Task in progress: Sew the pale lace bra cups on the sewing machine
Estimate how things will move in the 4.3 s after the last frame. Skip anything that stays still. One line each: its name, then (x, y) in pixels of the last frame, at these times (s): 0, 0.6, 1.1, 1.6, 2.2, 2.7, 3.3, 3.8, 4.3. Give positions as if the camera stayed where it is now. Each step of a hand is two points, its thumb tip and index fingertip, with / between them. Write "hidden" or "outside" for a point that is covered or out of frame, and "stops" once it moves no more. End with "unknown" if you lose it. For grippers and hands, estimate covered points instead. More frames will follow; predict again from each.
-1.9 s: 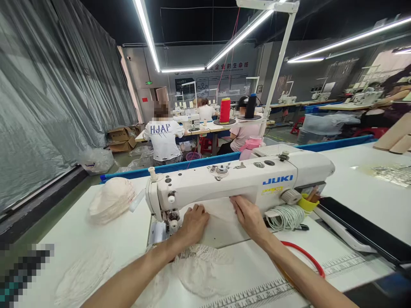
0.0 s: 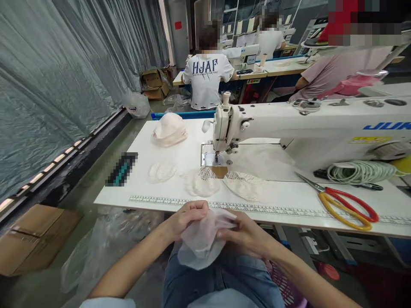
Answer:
sheer white mesh piece: (204, 238) (214, 262) (220, 249) (218, 246) (250, 211) (248, 201) (259, 199) (274, 191) (268, 188)
left hand: (205, 214)/(196, 220) (227, 244)/(231, 238) (204, 230)/(215, 237) (219, 237)/(213, 251) (249, 185)/(246, 193) (241, 185)/(242, 172) (250, 181)/(252, 170) (259, 175)/(261, 162) (254, 162)/(265, 158)
right hand: (223, 236)/(216, 224) (225, 234)/(222, 229) (217, 237)/(218, 236) (225, 248)/(222, 239) (268, 182)/(263, 190) (263, 176)/(261, 184) (265, 159)/(262, 156) (264, 148)/(259, 148) (265, 144)/(265, 140)

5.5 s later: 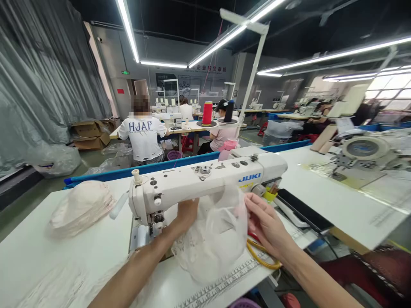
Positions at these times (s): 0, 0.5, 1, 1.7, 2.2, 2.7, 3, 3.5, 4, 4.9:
sheer white mesh piece: (196, 252) (199, 238) stops
sheer white mesh piece: (225, 231) (192, 305) outside outside (116, 295) (131, 291) (132, 283) (124, 292) (127, 285) (143, 259)
pale lace bra cup: (119, 282) (119, 282) (119, 282) (119, 282) (119, 282) (138, 271) (139, 266) (133, 268) (135, 267) (145, 248)
left hand: (202, 203)/(207, 198) outside outside outside (124, 252)/(124, 259) (134, 245)/(130, 255) (135, 243)/(131, 252) (135, 247)/(134, 250) (131, 247)/(141, 242) (143, 232)/(146, 236)
right hand: (243, 199)/(242, 207) (225, 299)/(226, 306) outside outside (139, 281)/(140, 287) (161, 251)/(163, 253) (159, 246)/(159, 252) (140, 259)/(136, 254) (139, 270)/(141, 256) (157, 239)/(153, 237)

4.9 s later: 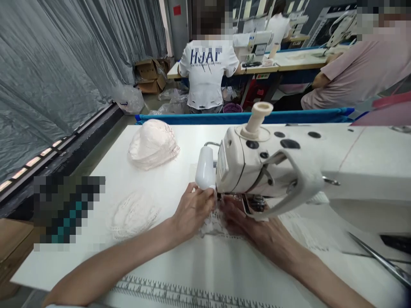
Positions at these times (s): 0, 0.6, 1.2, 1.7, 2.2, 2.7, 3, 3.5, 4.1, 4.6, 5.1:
sheer white mesh piece: (213, 235) (220, 235) (221, 234) (219, 228) (218, 230) (219, 219) (222, 215) (216, 209) (218, 208) (218, 207) (216, 205)
pale lace bra cup: (215, 222) (221, 221) (220, 219) (218, 218) (218, 219) (221, 214) (223, 215) (219, 211) (220, 208) (220, 208) (219, 205)
left hand: (213, 203)/(215, 208) (213, 231)/(216, 235) (206, 225)/(214, 233) (211, 238)/(210, 250) (211, 242)/(215, 247) (214, 242)/(221, 245) (218, 220)/(223, 220) (217, 229)/(222, 228) (215, 210)/(221, 207) (215, 211)/(221, 208) (209, 212)/(217, 211)
right hand: (233, 221)/(225, 214) (225, 249)/(224, 242) (231, 242)/(224, 242) (236, 253)/(226, 255) (232, 254)/(222, 253) (227, 261)/(225, 247) (228, 238)/(227, 213) (231, 247)/(228, 218) (227, 230)/(226, 212) (230, 231)/(227, 213) (234, 228)/(231, 218)

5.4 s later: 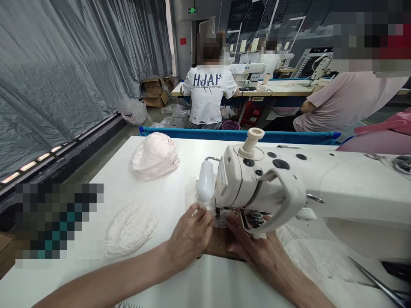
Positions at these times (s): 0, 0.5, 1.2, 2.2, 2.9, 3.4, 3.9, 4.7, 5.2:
sheer white mesh piece: (215, 216) (179, 231) (195, 289) outside outside outside outside outside outside
pale lace bra cup: (217, 217) (188, 229) (196, 279) outside outside outside outside outside outside
left hand: (207, 221)/(214, 221) (208, 274)/(209, 258) (187, 294)/(180, 276) outside outside outside outside outside outside
right hand: (232, 237)/(228, 227) (236, 239)/(233, 233) (203, 271)/(210, 277) outside outside outside outside outside outside

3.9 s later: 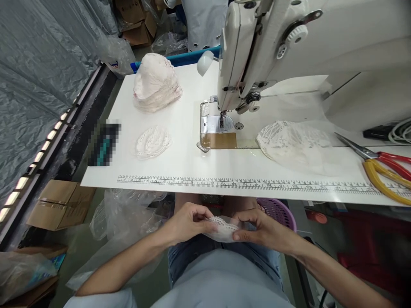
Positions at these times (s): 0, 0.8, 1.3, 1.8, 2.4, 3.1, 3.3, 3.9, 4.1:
sheer white mesh piece: (222, 229) (224, 227) (228, 236) (226, 237) (224, 234) (229, 236) (231, 238) (227, 237) (227, 237)
pale lace bra cup: (221, 227) (223, 226) (226, 235) (224, 238) (222, 234) (227, 237) (228, 239) (224, 239) (225, 237)
left hand: (221, 228)/(216, 229) (218, 220)/(207, 223) (228, 236)/(220, 231) (223, 235)/(212, 230) (225, 231)/(214, 229) (220, 232)/(214, 227) (220, 245)/(215, 232) (216, 231)/(213, 231) (215, 230)/(214, 228)
right hand: (232, 236)/(232, 238) (233, 231)/(235, 238) (232, 238)/(232, 244) (245, 252)/(238, 246) (237, 249)/(234, 245) (233, 240)/(237, 245) (236, 241)/(242, 247) (232, 241)/(240, 247) (231, 242)/(240, 248)

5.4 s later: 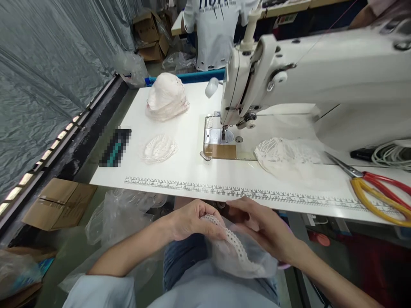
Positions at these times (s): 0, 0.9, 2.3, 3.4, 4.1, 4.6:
sheer white mesh piece: (241, 252) (222, 215) (215, 146) (210, 137) (209, 134) (202, 155)
pale lace bra cup: (236, 248) (219, 207) (216, 147) (216, 136) (215, 132) (212, 150)
left hand: (226, 237)/(222, 234) (221, 200)/(217, 199) unknown
right hand: (240, 230)/(227, 221) (241, 208)/(228, 211) (236, 141)/(228, 141) (232, 144)/(229, 145) (231, 144)/(229, 142) (229, 148)/(228, 143)

